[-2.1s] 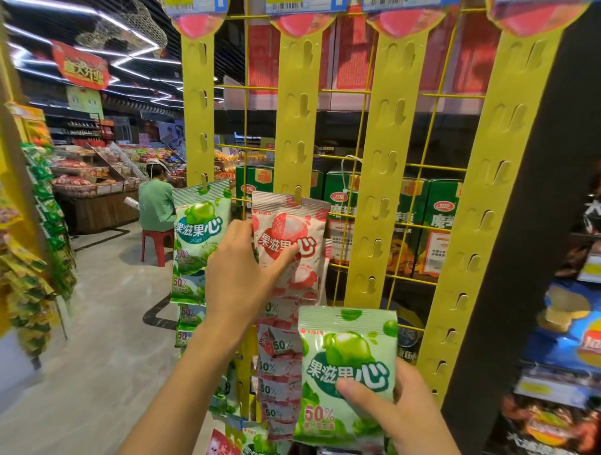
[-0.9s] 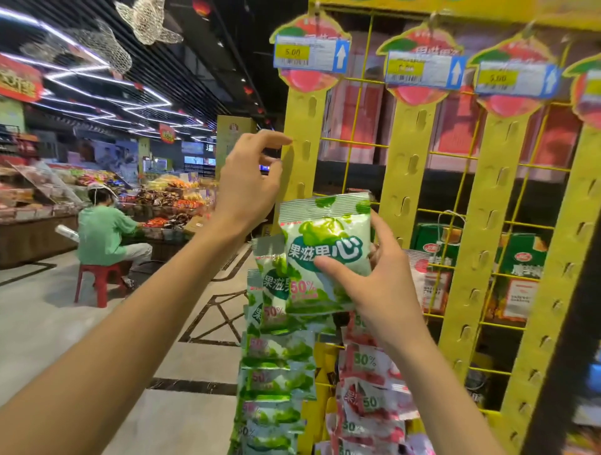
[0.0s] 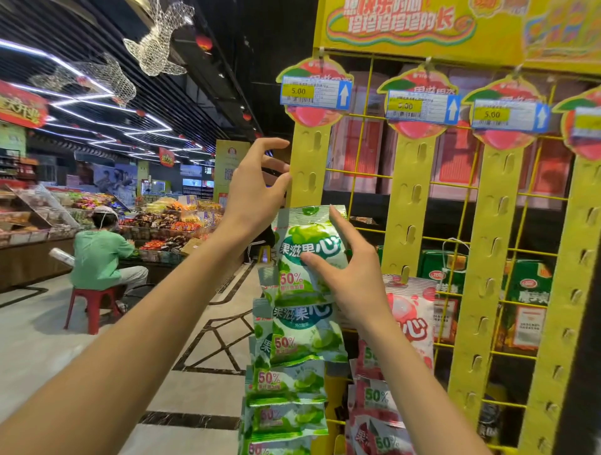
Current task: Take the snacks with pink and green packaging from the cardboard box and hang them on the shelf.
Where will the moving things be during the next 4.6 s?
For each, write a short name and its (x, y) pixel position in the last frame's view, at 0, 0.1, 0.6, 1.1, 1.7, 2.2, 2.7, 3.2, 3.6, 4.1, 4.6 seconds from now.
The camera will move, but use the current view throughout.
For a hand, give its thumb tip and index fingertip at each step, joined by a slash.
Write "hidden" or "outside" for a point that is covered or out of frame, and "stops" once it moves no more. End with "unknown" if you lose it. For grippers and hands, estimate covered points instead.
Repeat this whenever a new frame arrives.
green apple gummy packet: (310, 253) (308, 258) (301, 270) (301, 273) (281, 264) (281, 264) hidden hidden hidden hidden hidden
left hand: (289, 172)/(287, 144) (289, 172)/(286, 144) (290, 172)/(287, 145) (293, 182)/(290, 149) (393, 291)/(391, 247) outside outside outside outside outside outside
right hand: (301, 254)/(329, 204) (299, 257)/(329, 207) (290, 270)/(322, 220) (287, 284)/(315, 229) (442, 310)/(461, 244) outside outside outside outside outside outside

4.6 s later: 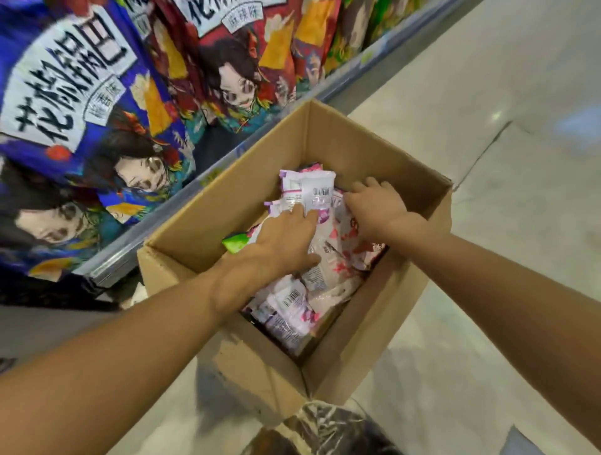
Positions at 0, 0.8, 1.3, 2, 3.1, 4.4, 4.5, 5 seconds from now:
pink lychee gummy packet: (329, 263) (287, 229) (284, 241) (299, 233) hidden hidden hidden hidden
pink lychee gummy packet: (355, 239) (336, 219) (335, 226) (400, 187) hidden hidden hidden hidden
left hand: (317, 254)/(310, 218) (277, 257)/(278, 226) (288, 240)/(250, 210) (297, 215)/(288, 207) unknown
right hand: (349, 231)/(346, 201) (343, 205)/(355, 198) (331, 228)/(337, 220) (393, 187)/(389, 171) unknown

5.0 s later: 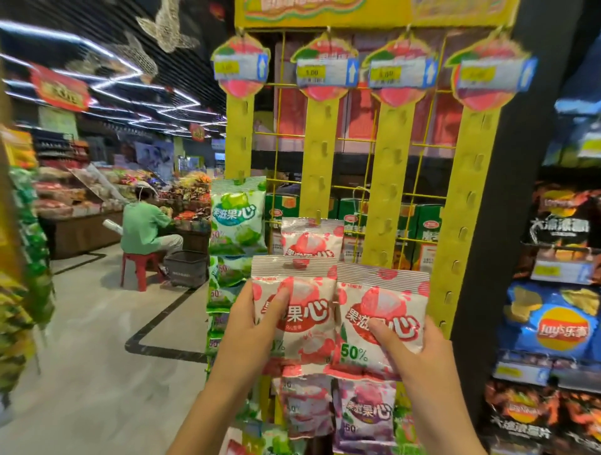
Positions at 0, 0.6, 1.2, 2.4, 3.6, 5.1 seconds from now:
pink lychee gummy packet: (296, 314) (315, 227) (311, 212) (317, 218) (317, 247) (317, 247)
pink lychee gummy packet: (380, 321) (398, 241) (384, 238) (376, 245) (335, 191) (315, 192)
left hand: (289, 285)/(283, 266) (312, 203)/(315, 202) (305, 187)/(308, 197) (312, 197)/(308, 180) (292, 121)/(312, 97) (309, 112)/(321, 92)
right hand: (370, 323)/(374, 305) (392, 239)/(394, 233) (384, 234)/(386, 226) (377, 244)/(380, 233) (336, 184)/(359, 143) (316, 184)/(340, 151)

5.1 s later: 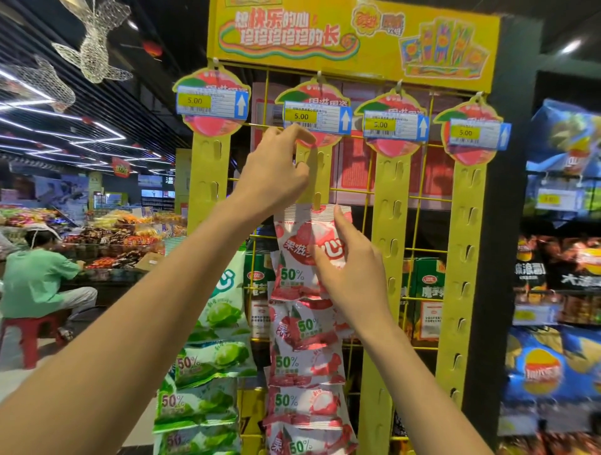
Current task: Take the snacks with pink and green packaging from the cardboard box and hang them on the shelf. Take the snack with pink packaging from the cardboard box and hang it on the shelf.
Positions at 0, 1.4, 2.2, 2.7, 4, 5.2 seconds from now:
pink lychee gummy packet: (312, 251) (344, 256) hidden hidden hidden hidden
left hand: (303, 158)/(315, 137) outside outside outside outside outside
right hand: (313, 241)/(337, 203) outside outside outside outside outside

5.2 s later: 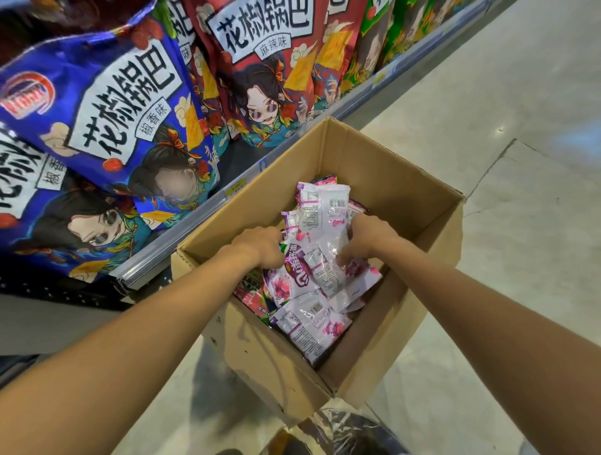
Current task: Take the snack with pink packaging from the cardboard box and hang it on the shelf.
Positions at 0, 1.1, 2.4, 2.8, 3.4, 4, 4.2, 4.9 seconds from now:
left hand: (282, 259)/(277, 253) (293, 252)/(277, 254) unknown

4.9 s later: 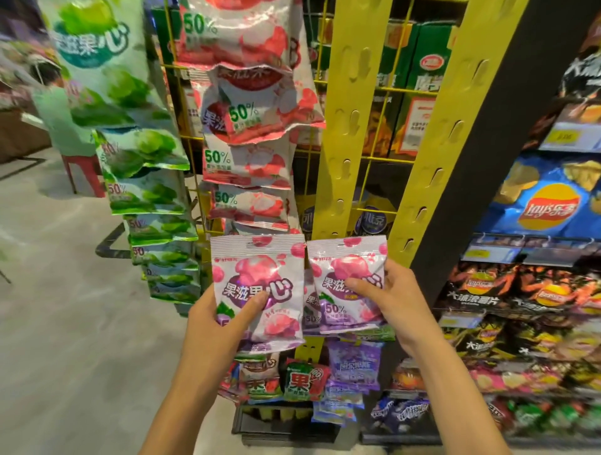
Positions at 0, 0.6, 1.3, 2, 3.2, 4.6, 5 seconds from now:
pink-purple grape gummy packet: (258, 292) (258, 281) (262, 287) (310, 275) (342, 257) (328, 257) (325, 235)
pink-purple grape gummy packet: (347, 284) (336, 263) (332, 279) (355, 314) (355, 314) (355, 314) hidden
left hand: (264, 296)/(256, 277) (263, 285)/(256, 269) (268, 292)/(261, 275) (318, 273)/(270, 223) (350, 254)/(326, 202) (318, 283)/(314, 234) (380, 306)/(385, 248)
right hand: (345, 280)/(349, 262) (329, 258)/(334, 243) (321, 272)/(331, 258) (375, 161)/(382, 136) (374, 132)/(392, 97) (389, 217)/(398, 180) (432, 302)/(456, 231)

